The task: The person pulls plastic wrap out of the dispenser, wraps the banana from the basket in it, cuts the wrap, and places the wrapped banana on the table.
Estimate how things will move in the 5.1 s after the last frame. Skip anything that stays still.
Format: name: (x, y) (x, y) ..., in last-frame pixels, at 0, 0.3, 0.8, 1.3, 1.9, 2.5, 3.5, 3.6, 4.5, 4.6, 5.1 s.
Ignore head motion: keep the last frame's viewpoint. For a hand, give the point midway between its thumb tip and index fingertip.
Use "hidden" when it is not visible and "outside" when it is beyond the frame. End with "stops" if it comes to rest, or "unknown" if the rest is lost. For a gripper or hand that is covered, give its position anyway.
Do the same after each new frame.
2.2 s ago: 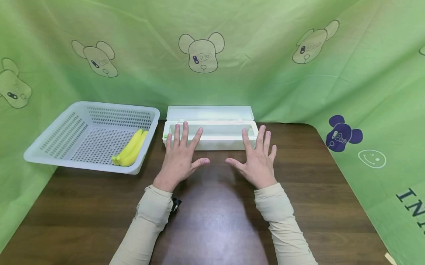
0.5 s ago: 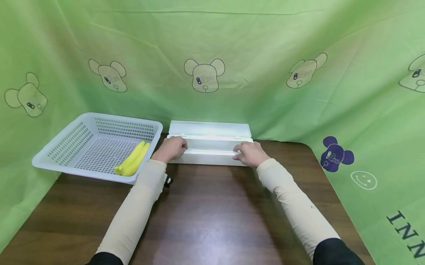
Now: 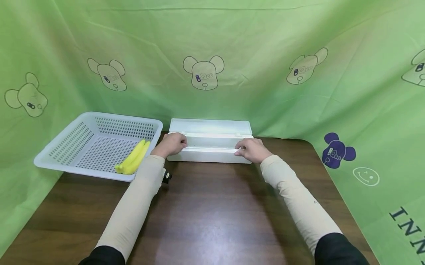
clear plastic wrap sheet: (211, 148) (212, 147) (213, 143) (214, 141) (214, 137) (214, 134) (214, 130) (214, 130) (214, 126) stops
left hand: (197, 146) (197, 142) (195, 138) (195, 135) (194, 127) (193, 123) (193, 115) (193, 114) (191, 109) (191, 108) (191, 104)
right hand: (247, 152) (247, 152) (251, 147) (256, 141) (257, 131) (259, 127) (261, 120) (262, 120) (264, 113) (264, 112) (266, 108)

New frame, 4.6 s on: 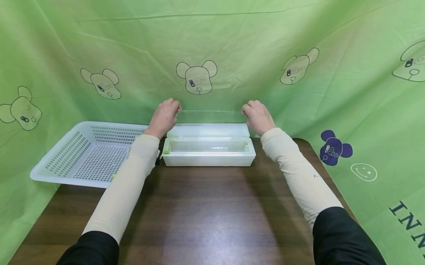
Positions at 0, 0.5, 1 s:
left hand: (186, 113) (186, 108) (185, 104)
right hand: (259, 113) (261, 109) (263, 103)

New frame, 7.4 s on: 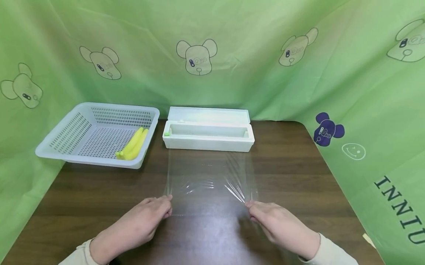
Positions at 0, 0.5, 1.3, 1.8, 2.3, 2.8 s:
left hand: (177, 212) (180, 217) (186, 205) (188, 206) (186, 202) (185, 202)
right hand: (263, 217) (256, 213) (247, 206) (248, 205) (254, 202) (261, 196)

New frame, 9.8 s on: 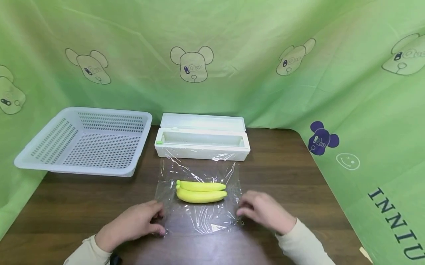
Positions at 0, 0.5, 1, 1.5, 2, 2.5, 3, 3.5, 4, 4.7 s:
yellow banana bunch: (201, 192) (201, 192) (201, 192) (200, 189) (200, 187) (201, 187) (200, 186) (199, 184) (200, 182) (200, 169)
clear plastic wrap sheet: (199, 194) (200, 192) (201, 183) (202, 179) (203, 178) (203, 176) (203, 174) (202, 174) (202, 173) (200, 165)
left hand: (174, 223) (169, 225) (170, 208) (177, 178) (179, 176) (191, 186) (197, 175) (194, 176) (194, 176) (190, 162)
right hand: (252, 207) (257, 225) (262, 205) (256, 187) (250, 191) unknown

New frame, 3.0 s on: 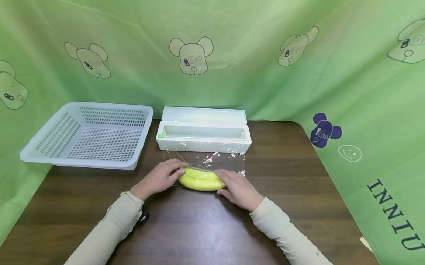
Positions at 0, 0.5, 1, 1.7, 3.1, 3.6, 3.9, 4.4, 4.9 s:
yellow banana bunch: (202, 180) (200, 177) (201, 175) (201, 163) (216, 154) stops
clear plastic wrap sheet: (204, 168) (203, 168) (203, 167) (201, 158) (175, 160) stops
left hand: (198, 169) (196, 169) (196, 169) (191, 156) (175, 133) stops
right hand: (228, 182) (226, 176) (227, 173) (229, 155) (176, 134) (169, 140) (171, 143) (173, 142) (185, 140)

